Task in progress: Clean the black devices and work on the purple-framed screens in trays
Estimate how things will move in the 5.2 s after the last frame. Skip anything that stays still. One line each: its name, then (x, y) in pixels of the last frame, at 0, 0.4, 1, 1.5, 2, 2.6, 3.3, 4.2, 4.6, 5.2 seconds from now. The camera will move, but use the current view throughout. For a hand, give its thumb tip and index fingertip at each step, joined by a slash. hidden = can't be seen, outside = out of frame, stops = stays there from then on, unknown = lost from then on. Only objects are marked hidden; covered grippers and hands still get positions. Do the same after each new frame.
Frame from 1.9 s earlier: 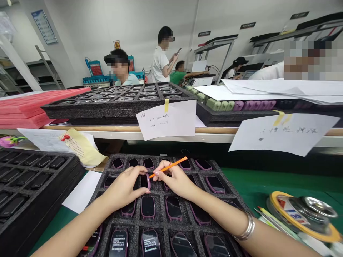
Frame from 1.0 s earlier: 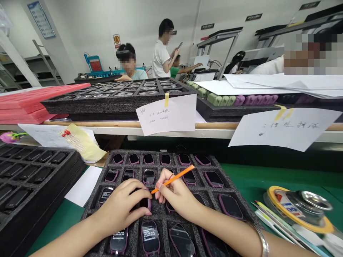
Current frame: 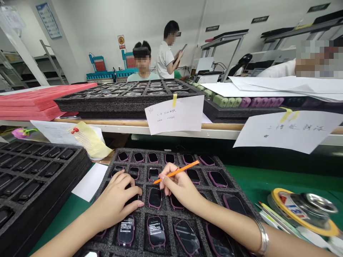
orange plastic pry stick: (176, 172) (150, 172) (151, 176) (153, 177) (130, 179) (131, 182) (124, 203) (124, 202) (143, 179) (159, 211)
left hand: (140, 200)/(141, 197) (132, 205)/(133, 197) (133, 207)/(130, 188) (117, 197)/(117, 194) (109, 203)/(111, 196) (107, 211)/(106, 211) (96, 240)/(99, 226) (100, 235)/(98, 213) (122, 236)/(125, 232) (124, 247)/(129, 230)
right hand: (156, 175)/(164, 179) (131, 175)/(138, 178) (132, 182)/(139, 185) (134, 184)/(141, 186) (113, 184)/(117, 185) (117, 186)/(120, 188) (107, 211)/(108, 212) (105, 213)/(111, 213) (123, 185)/(130, 186) (139, 217)/(141, 218)

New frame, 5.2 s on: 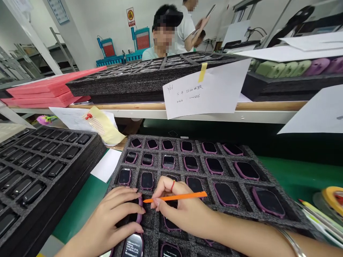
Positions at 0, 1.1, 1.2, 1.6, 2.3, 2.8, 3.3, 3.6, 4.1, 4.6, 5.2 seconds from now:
orange plastic pry stick: (175, 198) (209, 180) (214, 189) (219, 212) (220, 219) (218, 219) (241, 241) outside outside (205, 240) (174, 247)
purple-framed smartwatch: (171, 221) (171, 221) (174, 223) (169, 219) (165, 220) (165, 218) (170, 218) (170, 218) (170, 218) (170, 218) hidden
purple-framed smartwatch: (170, 252) (170, 252) (170, 252) (170, 252) (170, 252) (170, 252) outside outside outside outside outside
purple-framed smartwatch: (133, 247) (133, 247) (133, 247) (133, 247) (133, 247) (133, 247) hidden hidden hidden outside outside
left hand: (140, 225)/(144, 212) (183, 243)/(183, 219) (186, 238)/(183, 218) (172, 237)/(175, 221) (171, 237)/(170, 209) (170, 234)/(170, 209) outside outside outside outside outside/(134, 250)
right hand: (154, 201)/(157, 203) (181, 180)/(183, 181) (185, 185)/(187, 188) (187, 209)/(194, 213) (190, 216)/(195, 224) (187, 218)/(195, 222) (197, 234)/(204, 240) outside outside (166, 241)/(173, 250) (146, 249)/outside

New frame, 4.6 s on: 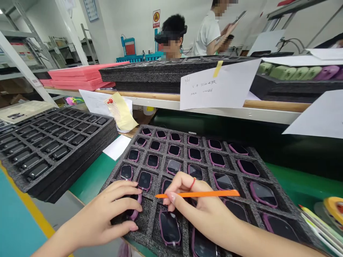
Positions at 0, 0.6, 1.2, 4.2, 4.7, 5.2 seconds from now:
orange plastic pry stick: (197, 194) (170, 198) (154, 187) (254, 228) outside outside
black foam tray of purple watches: (184, 173) (184, 173) (184, 173) (183, 149) stops
left hand: (133, 221)/(140, 212) (136, 226)/(138, 200) (118, 211)/(118, 203) (131, 153)/(130, 136) (169, 168)/(170, 159) (188, 161)/(178, 159)
right hand: (166, 192)/(170, 199) (149, 197)/(151, 204) (134, 189)/(136, 193) (215, 208)/(207, 192) outside/(316, 242) (260, 197)/(243, 177)

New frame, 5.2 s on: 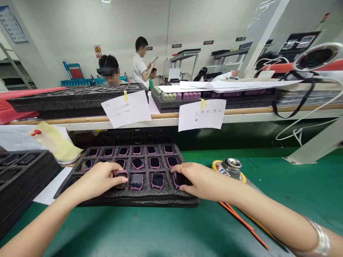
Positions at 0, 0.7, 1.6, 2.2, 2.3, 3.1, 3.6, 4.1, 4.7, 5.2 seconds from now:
bunch of four purple smartwatches: hidden (147, 182) (140, 195) (145, 193) (145, 193) (142, 197) (143, 203) (147, 195) (149, 194) (145, 198)
left hand: (129, 177)/(124, 177) (147, 191)/(143, 184) (143, 179)/(149, 183) (134, 173)/(150, 178) (135, 173)/(151, 176) (155, 209)/(153, 183) (160, 208)/(160, 189) (161, 227)/(132, 160) (145, 193)/(154, 184) (152, 197)/(152, 180)
right hand: (182, 185)/(172, 173) (156, 184)/(154, 175) (139, 207)/(130, 172) (135, 211)/(137, 160) (136, 210)/(139, 159) (152, 190)/(144, 154) (139, 214)/(136, 166) (134, 215)/(144, 153) (141, 208)/(146, 153) (140, 208)/(140, 158)

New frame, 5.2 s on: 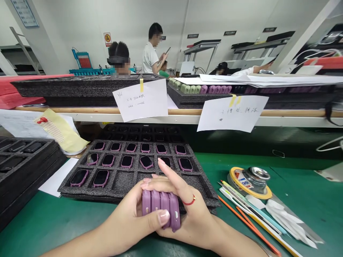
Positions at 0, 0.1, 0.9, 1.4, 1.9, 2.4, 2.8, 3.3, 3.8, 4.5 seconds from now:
bunch of four purple smartwatches: (161, 209) (159, 210) (154, 210) (152, 211) (152, 215) (152, 212) (134, 186) (144, 196) (154, 216) (163, 209)
left hand: (170, 210)/(167, 186) (172, 213)/(166, 186) (167, 219)/(171, 201) (178, 236)/(170, 194) (172, 251)/(166, 193) (174, 235)/(167, 195) (150, 192)/(144, 170) (160, 206)/(155, 178) (165, 225)/(169, 197) outside/(150, 165)
right hand: (152, 218)/(158, 162) (153, 217)/(157, 165) (152, 212)/(140, 186) (175, 191)/(153, 190) (176, 218)/(166, 216) (173, 205)/(167, 210) (173, 166)/(169, 170) (161, 174)/(162, 182) (169, 173)/(155, 179) (149, 225)/(162, 159)

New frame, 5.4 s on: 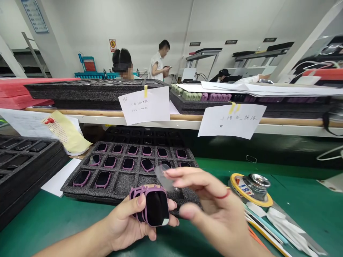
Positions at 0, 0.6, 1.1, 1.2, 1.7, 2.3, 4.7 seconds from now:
clear protective screen film: (165, 177) (169, 168) (157, 214) (157, 213) hidden hidden hidden
left hand: (145, 197)/(165, 193) (142, 202)/(164, 192) (145, 203)/(164, 188) (146, 203)/(163, 188) (154, 206)/(160, 193) (153, 191)/(165, 192) (146, 184)/(160, 199)
right hand: (174, 206)/(176, 187) (177, 220)/(176, 186) (188, 252)/(154, 226) outside/(153, 230) (151, 227)/(150, 191) (160, 213)/(152, 184) unknown

